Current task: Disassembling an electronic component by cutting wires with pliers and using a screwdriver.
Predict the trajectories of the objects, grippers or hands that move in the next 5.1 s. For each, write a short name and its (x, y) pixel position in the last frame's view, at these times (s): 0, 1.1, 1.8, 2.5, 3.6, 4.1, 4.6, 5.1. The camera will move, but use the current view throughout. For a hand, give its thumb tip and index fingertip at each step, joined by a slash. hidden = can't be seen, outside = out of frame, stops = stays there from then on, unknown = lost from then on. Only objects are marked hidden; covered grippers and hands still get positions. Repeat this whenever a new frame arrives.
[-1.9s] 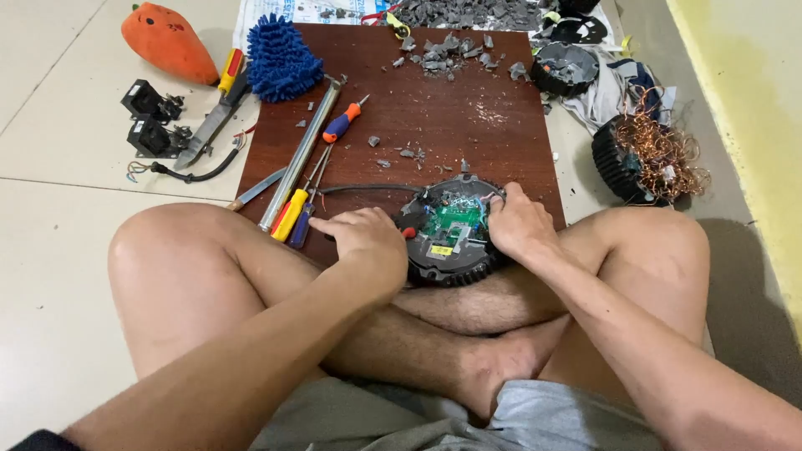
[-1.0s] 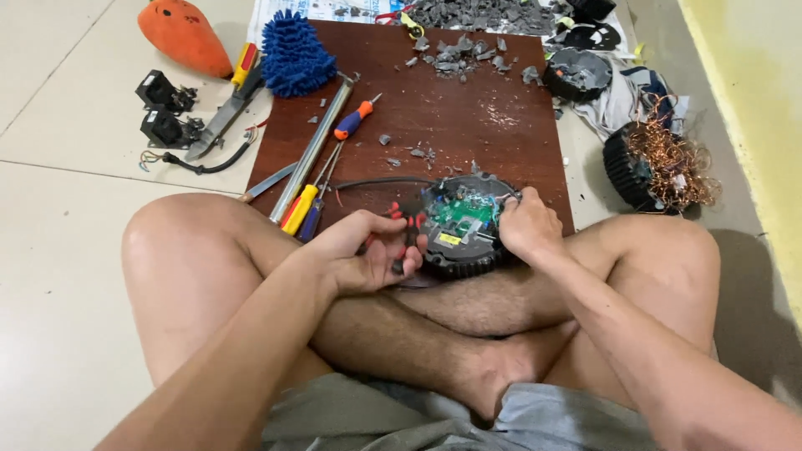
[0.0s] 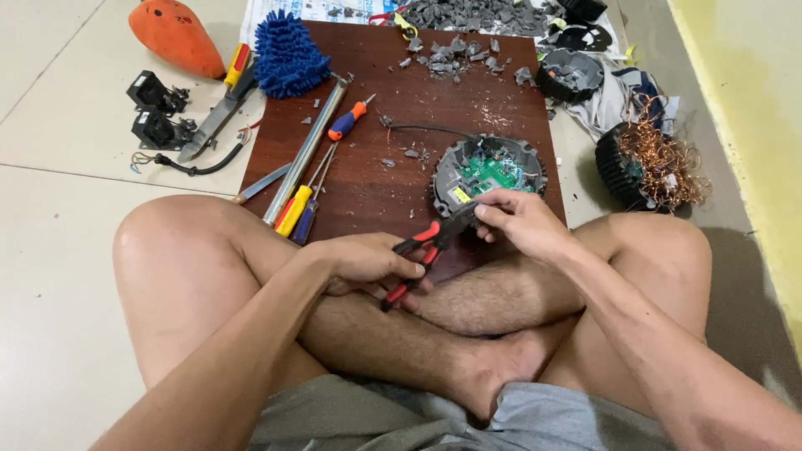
round black motor housing with green circuit board: (489, 179) (487, 187) (456, 224) (456, 236) (448, 228) (452, 238) (447, 240) (447, 233)
red and black pliers: (432, 243) (401, 215) (400, 222) (401, 232) (397, 230) (411, 233) (406, 237) (405, 241)
left hand: (420, 270)/(423, 267) (390, 237)/(387, 209) (376, 224)/(375, 200) (383, 232)/(389, 207) (396, 220)/(407, 229) (406, 223)/(422, 221) (392, 235)/(417, 222) (391, 248)/(418, 226)
right hand: (482, 210)/(475, 202) (517, 180)/(536, 179) (487, 189)/(495, 179) (486, 194)/(494, 179) (477, 185)/(468, 173) (484, 206)/(488, 197) (471, 213)/(475, 213) (480, 199)/(477, 205)

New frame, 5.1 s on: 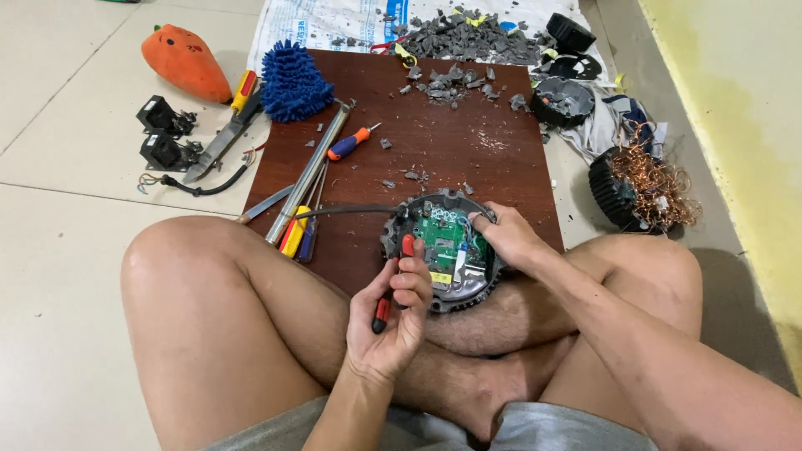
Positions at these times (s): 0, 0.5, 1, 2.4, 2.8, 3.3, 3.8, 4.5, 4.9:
round black motor housing with green circuit board: (444, 248) (445, 250) (449, 245) (451, 247) (454, 243) (453, 242) (477, 190) stops
red and black pliers: (403, 257) (405, 263) (385, 239) (398, 240) (412, 234) (418, 242) (414, 234) (408, 247) (364, 229)
left hand: (389, 263)/(416, 241) (407, 262)/(416, 280) (393, 273)/(387, 268) (371, 253)/(383, 219) (390, 234)/(384, 227) (417, 233)/(432, 246) (410, 260)/(411, 265) (404, 263)/(407, 266) (361, 245)/(366, 258)
right hand: (475, 216)/(472, 221) (466, 224)/(469, 232) (488, 216)/(499, 216) (477, 213)/(497, 225) (469, 219)/(485, 221) (488, 222)/(496, 224) (509, 187)/(510, 166) (523, 199)/(518, 204) (636, 186)/(639, 183)

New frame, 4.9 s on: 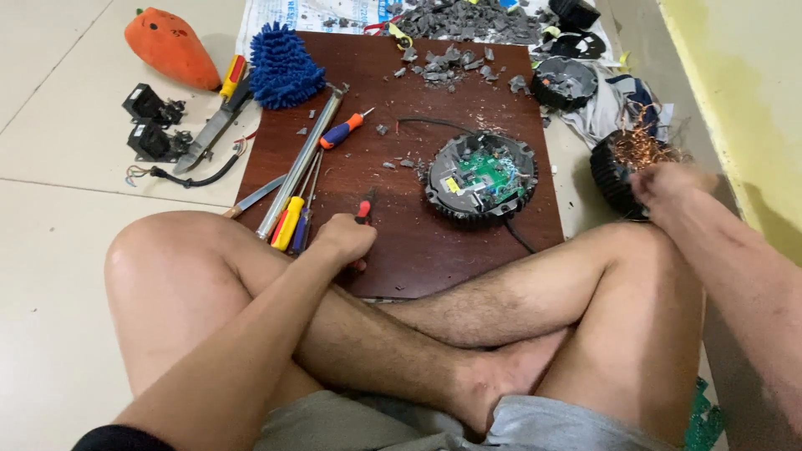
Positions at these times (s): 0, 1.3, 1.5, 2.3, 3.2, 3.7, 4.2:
round black motor housing with green circuit board: (481, 177) (483, 194) (472, 202) (457, 209) stops
red and black pliers: (362, 218) (338, 207) stops
dark blue handled screwdriver: (308, 205) (413, 214) hidden hidden hidden hidden hidden
left hand: (359, 234)/(365, 248) (412, 221)/(421, 211) (417, 223)/(415, 221) (426, 254)/(429, 254) (435, 243)/(439, 237) (435, 236)/(439, 235) (423, 225)/(430, 217)
right hand: (650, 171)/(653, 168) (494, 207)/(531, 197) (503, 201)/(523, 185) (496, 204)/(505, 188) (500, 204)/(509, 190) stops

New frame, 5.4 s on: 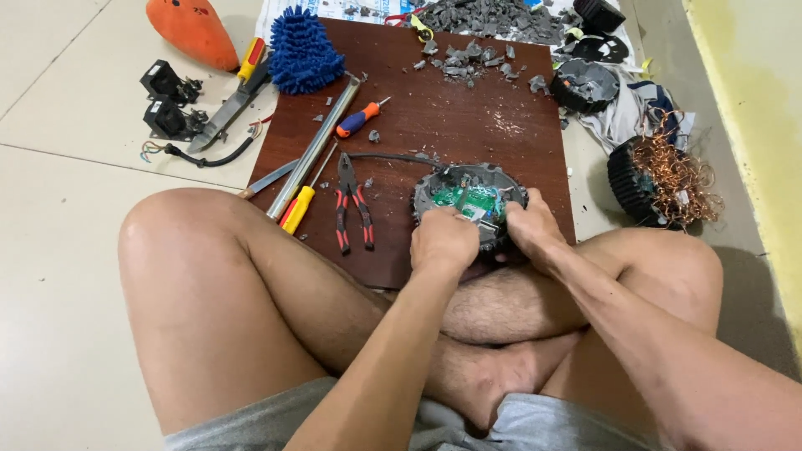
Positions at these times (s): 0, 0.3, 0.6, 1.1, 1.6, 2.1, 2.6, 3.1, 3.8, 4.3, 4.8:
round black motor housing with green circuit board: (470, 210) (467, 210) (461, 208) (492, 195) (510, 197) (523, 203) (505, 196) (502, 188) (525, 183) (515, 188) (519, 182)
dark blue handled screwdriver: (460, 207) (446, 212) (427, 219) (398, 231) (419, 241) (462, 221) (433, 236) (417, 230) (437, 259) (444, 262) (461, 263)
left hand: (458, 221)/(466, 219) (449, 227)/(451, 224) (453, 233)/(450, 228) (390, 244)/(401, 234) (411, 247)/(423, 248) (444, 239)/(442, 235) (426, 239)/(427, 236) (412, 237)/(415, 229) (433, 271)/(444, 257) (430, 274)/(446, 272) (454, 287)/(454, 267)
right hand: (501, 208)/(506, 201) (506, 206)/(512, 200) (507, 205)/(513, 195) (539, 194)/(547, 174) (546, 160)/(550, 154) (563, 175)/(570, 171) (529, 167)/(550, 170) (527, 179)/(538, 196) (520, 180)/(567, 161) (512, 191)/(558, 180) (518, 182)/(564, 178)

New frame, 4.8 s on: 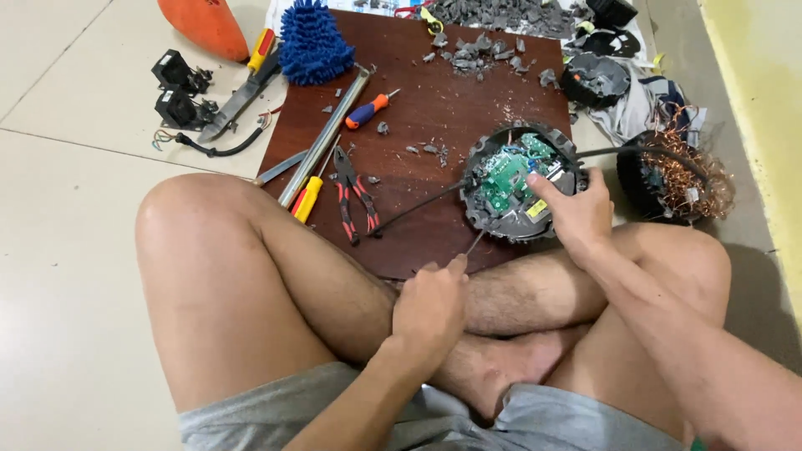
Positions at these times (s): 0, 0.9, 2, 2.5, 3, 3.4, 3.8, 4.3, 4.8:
round black motor housing with green circuit board: (523, 180) (516, 183) (515, 184) (502, 188) (497, 191) (503, 183) stops
dark blue handled screwdriver: (465, 259) (439, 249) (456, 256) (432, 245) (443, 251) (450, 255) (447, 255) (432, 260) (434, 260)
left hand: (457, 283)/(458, 263) (426, 254)/(435, 262) (454, 271)/(457, 262) (412, 249)/(430, 252) (471, 275)/(473, 272) (446, 265)/(449, 260) (442, 267)/(447, 258) (426, 268)/(436, 268) (425, 272)/(434, 267)
right hand: (522, 180)/(568, 177) (519, 184)/(564, 179) (520, 174)/(558, 179) (508, 184)/(551, 179) (500, 190)/(543, 178) (497, 179)/(551, 169) (511, 179)/(553, 182) stops

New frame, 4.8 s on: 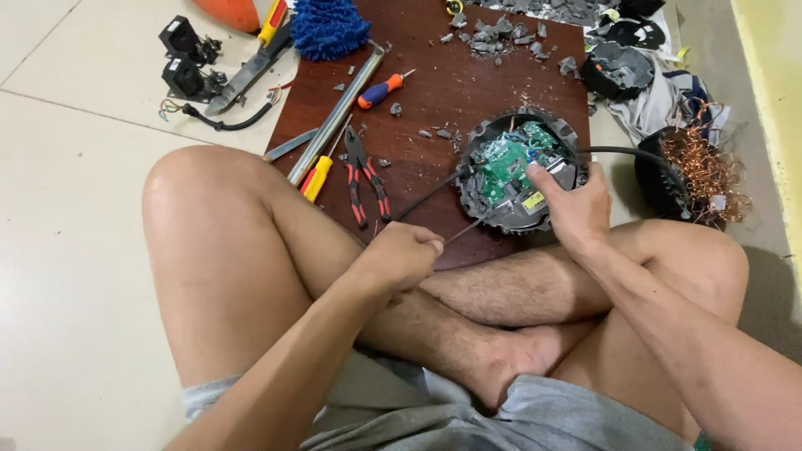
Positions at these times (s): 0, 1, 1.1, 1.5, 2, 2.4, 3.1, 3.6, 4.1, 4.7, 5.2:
round black motor housing with green circuit board: (520, 170) (520, 173) (518, 173) (518, 178) (513, 174) (507, 177) (506, 178) (510, 177) (509, 182) (504, 188) (507, 180)
dark blue handled screwdriver: (444, 244) (439, 244) (443, 245) (444, 250) (446, 251) (433, 257) (430, 258) (431, 257) (442, 238) (464, 260) (464, 249)
left hand: (434, 256)/(443, 252) (432, 242)/(440, 243) (437, 244)/(443, 245) (438, 252)/(441, 253) (440, 258)/(447, 255) (425, 261)/(433, 255) (420, 258)/(427, 256) (421, 261)/(427, 257) (435, 243)/(442, 244) (465, 296)/(454, 268) (456, 294)/(454, 252)
right hand: (524, 166)/(566, 171) (522, 183)/(567, 171) (517, 182)/(563, 169) (516, 184)/(560, 168) (505, 178)/(565, 157) (508, 186)/(541, 176) (505, 188)/(540, 171) (514, 189)/(543, 172) (520, 189)/(535, 173) (528, 201)/(527, 179) (507, 191)/(537, 182)

